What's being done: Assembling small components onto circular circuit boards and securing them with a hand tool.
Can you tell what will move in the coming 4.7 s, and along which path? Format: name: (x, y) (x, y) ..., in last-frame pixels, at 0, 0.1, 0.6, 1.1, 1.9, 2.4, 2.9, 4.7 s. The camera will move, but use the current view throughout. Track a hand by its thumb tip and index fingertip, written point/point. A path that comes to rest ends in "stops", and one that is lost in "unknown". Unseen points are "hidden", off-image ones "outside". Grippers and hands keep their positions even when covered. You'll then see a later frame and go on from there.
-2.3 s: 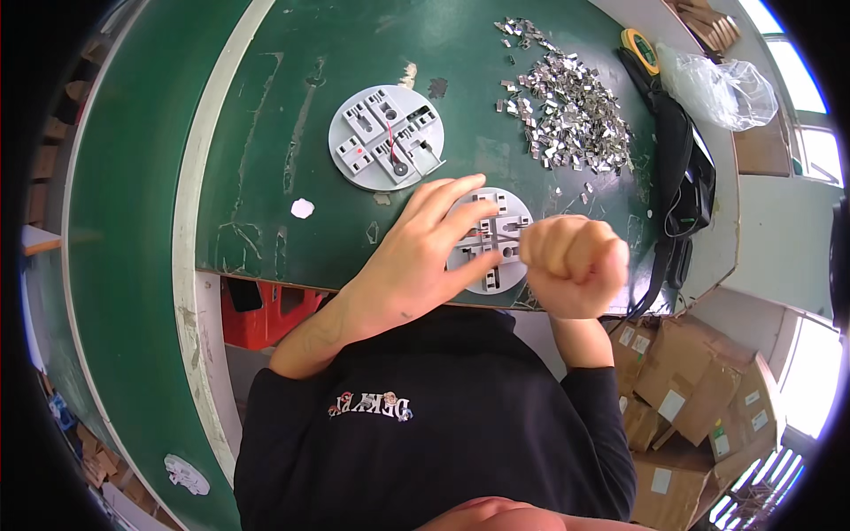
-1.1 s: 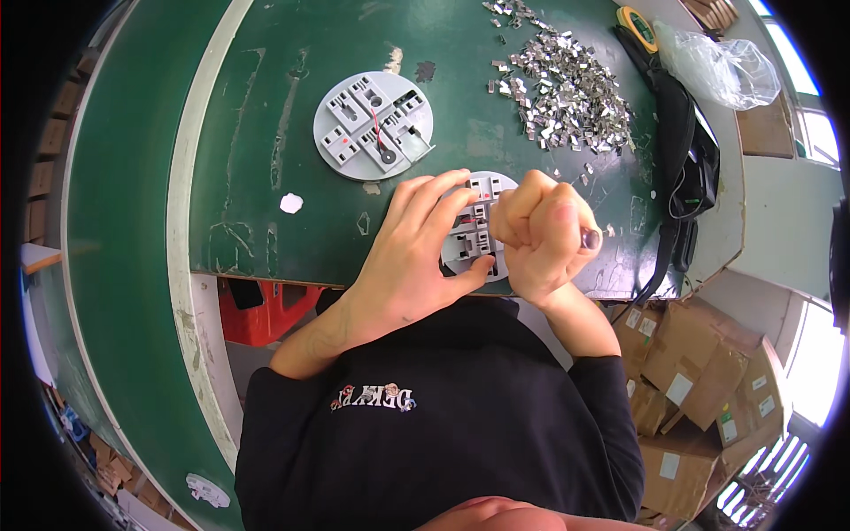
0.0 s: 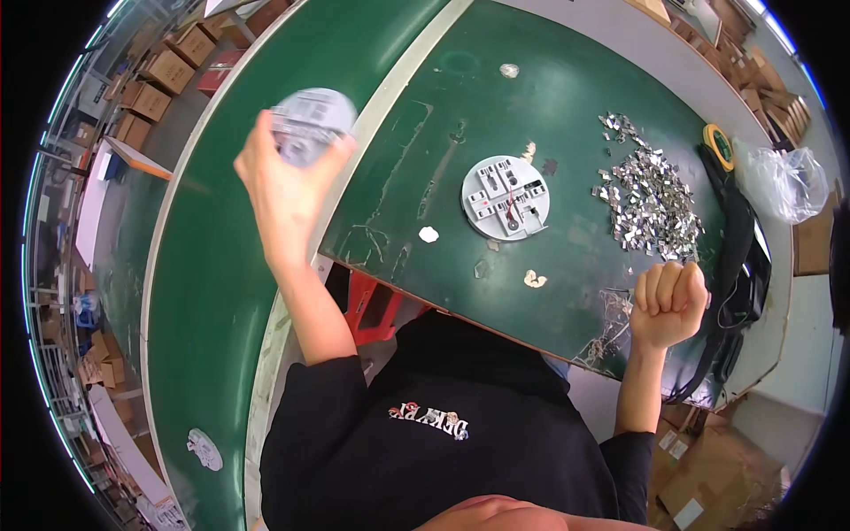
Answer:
round grey plastic socket board: (313, 127) (281, 122) (302, 141) stops
round grey plastic socket board: (505, 198) (505, 198) (526, 226) (525, 294) (559, 318) stops
small dark-handled hand tool: hidden hidden hidden hidden (644, 317) (620, 319) (609, 322) hidden
left hand: (341, 145)/(271, 120) (319, 142)/(257, 127) (514, 265)/(525, 181) (483, 329)/(547, 273) (532, 352)/(582, 307) (550, 320)/(561, 311) (551, 316)/(562, 307) (552, 349)/(568, 274)
right hand: (691, 271)/(679, 306) (678, 271)/(671, 308) (640, 248)/(637, 244) (606, 283)/(600, 272) (601, 313)/(600, 306) (580, 317)/(580, 312) (575, 318)/(575, 313) (643, 277)/(629, 316)

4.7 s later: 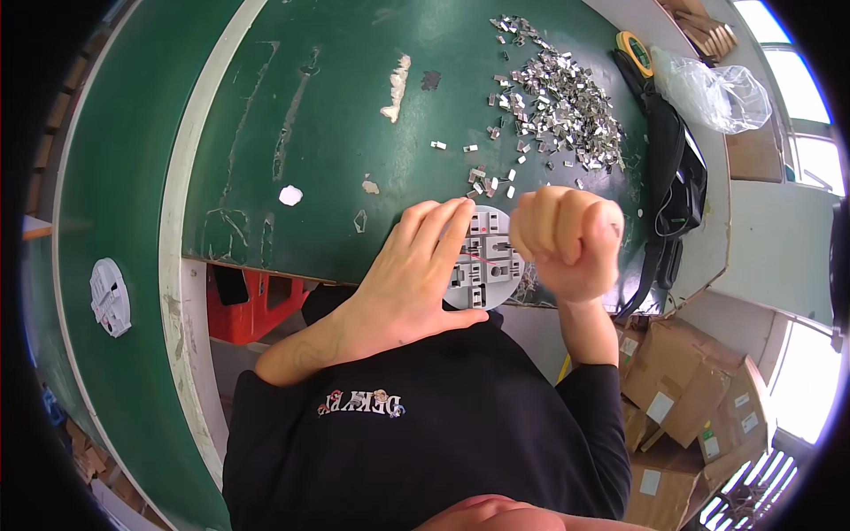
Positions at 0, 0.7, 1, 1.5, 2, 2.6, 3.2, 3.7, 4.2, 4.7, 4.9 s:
small dark-handled hand tool: hidden (648, 227) (553, 211) (564, 236) (575, 267) (551, 278) (552, 282) (527, 284) (493, 272) (516, 272) (519, 273)
left hand: (477, 298)/(479, 209) (468, 305)/(472, 211) (459, 305)/(477, 207) (480, 252)/(499, 226) (467, 264)/(480, 253) (464, 261)/(472, 256) (467, 261)/(473, 257) (454, 263)/(462, 256) (450, 258)/(455, 251) stops
right hand: (589, 215)/(571, 262) (584, 205)/(577, 232) (529, 204)/(521, 191) (502, 242)/(497, 232) (511, 267)/(512, 259) (505, 267)/(505, 260) (505, 268)/(506, 264) (495, 266)/(494, 257) (490, 268)/(481, 258) (490, 265)/(486, 254) (493, 264)/(489, 255)

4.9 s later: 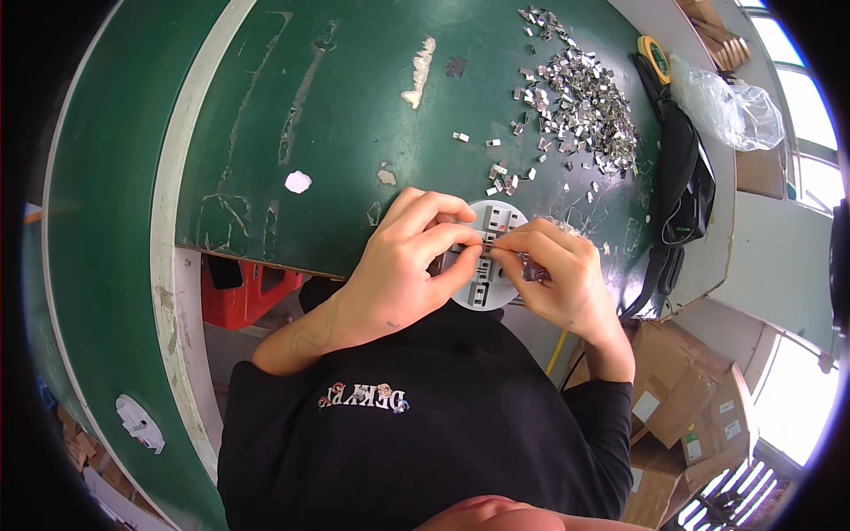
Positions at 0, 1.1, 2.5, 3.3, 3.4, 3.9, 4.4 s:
round grey plastic socket board: (485, 255) (478, 252) (136, 63) (98, 170) stops
small dark-handled hand tool: (534, 271) (518, 260) hidden hidden hidden hidden hidden
left hand: (463, 252)/(473, 244) (471, 300)/(499, 212) (155, 44)/(99, 68) unknown
right hand: (508, 260)/(506, 251) (583, 261)/(569, 303) (632, 226)/(613, 264) (632, 204)/(621, 234) (630, 208)/(621, 235) (632, 213)/(623, 241) (637, 201)/(631, 236)

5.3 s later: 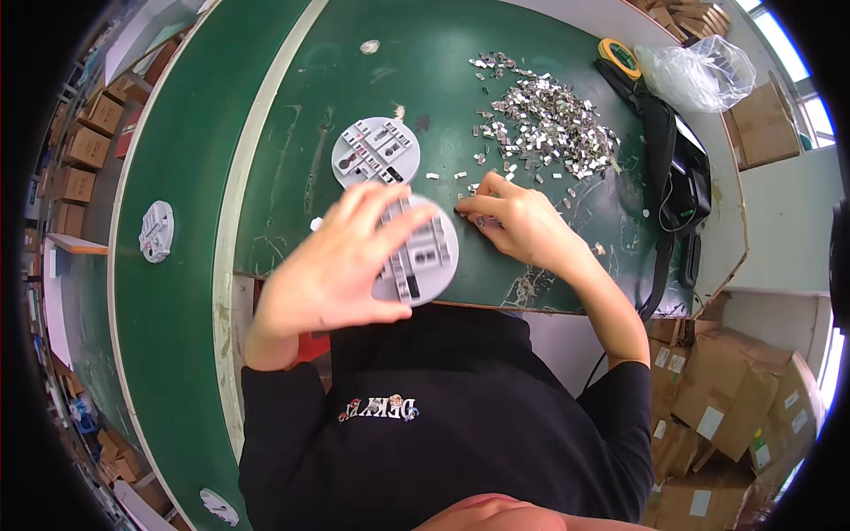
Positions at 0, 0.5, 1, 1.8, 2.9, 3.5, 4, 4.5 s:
round grey plastic socket board: (405, 250) (462, 260) (471, 267) stops
small dark-handled hand tool: (486, 222) (551, 191) (550, 240) (535, 245) (516, 272) (495, 282) hidden hidden
left hand: (391, 301)/(431, 211) (456, 305)/(472, 226) (470, 285)/(476, 244) (468, 271)/(474, 262) (457, 264)/(467, 252) (458, 270)/(467, 250) (480, 316)/(475, 225) (480, 315)/(475, 227)
right hand: (488, 223)/(472, 214) (521, 197)/(515, 184) (508, 255)/(505, 249) (495, 255)/(488, 252) (488, 263)/(484, 257) (486, 267)/(484, 262) (526, 194)/(539, 248) (498, 211)/(510, 259)

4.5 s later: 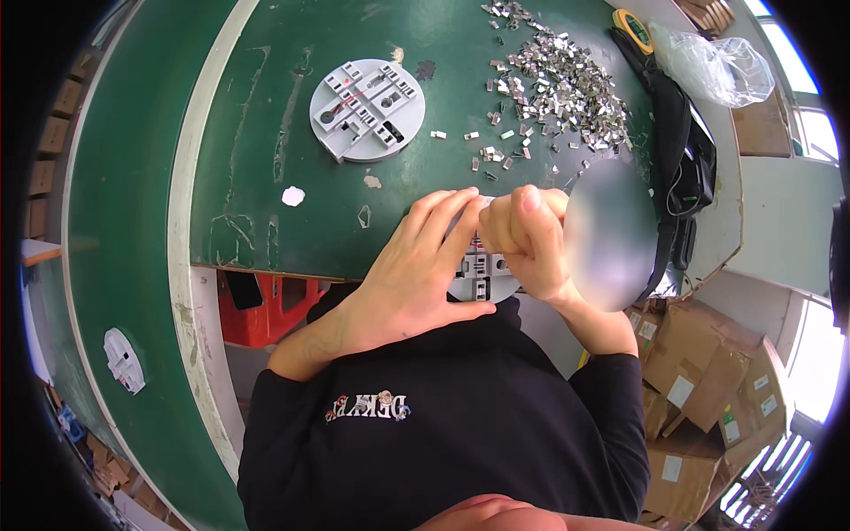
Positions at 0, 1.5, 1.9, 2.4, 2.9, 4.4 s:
small dark-handled hand tool: hidden (570, 252) (560, 250) (554, 251) (535, 271) (607, 248)
left hand: (483, 302)/(486, 204) (477, 243)/(488, 235) (474, 241)/(482, 235) (474, 243)/(484, 236) (465, 249)/(472, 241) (467, 271)/(475, 210)
right hand: (534, 200)/(541, 256) (520, 252)/(519, 248) (512, 249)/(510, 244) (508, 250)/(506, 243) (509, 246)/(501, 241) (542, 235)/(551, 268)

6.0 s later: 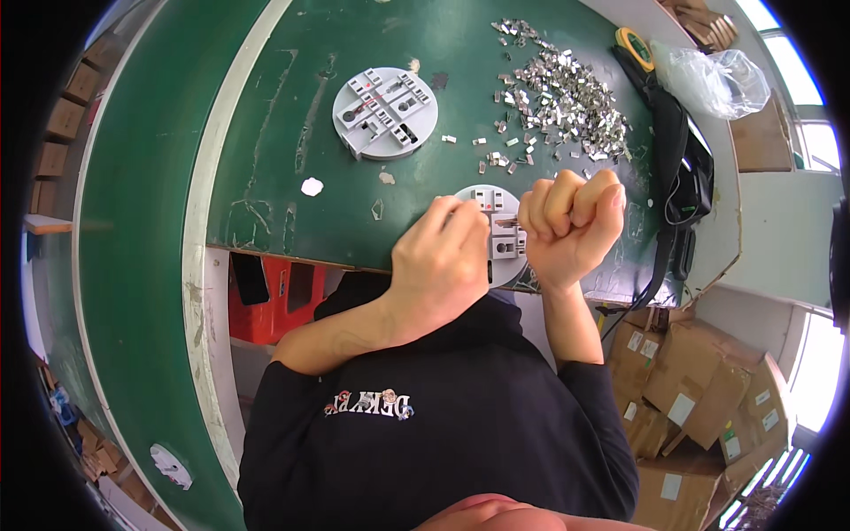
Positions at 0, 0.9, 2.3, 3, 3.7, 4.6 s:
round grey plastic socket board: (482, 236) (480, 232) (285, 151) (166, 143) stops
round grey plastic socket board: (385, 113) (385, 113) (385, 113) (377, 116) (477, 228) (487, 232)
small dark-handled hand tool: (513, 222) hidden hidden (505, 184) (580, 194) (559, 189)
left hand: (476, 230)/(485, 223) (469, 249)/(482, 220) (316, 214)/(244, 112) (396, 163)/(348, 73) (469, 247)/(478, 196) (479, 218)/(488, 208)
right hand: (622, 181)/(583, 220) (596, 186)/(562, 228) (640, 234)/(604, 270) (496, 178)/(480, 164) (523, 216)/(519, 208) (507, 206)/(505, 204)

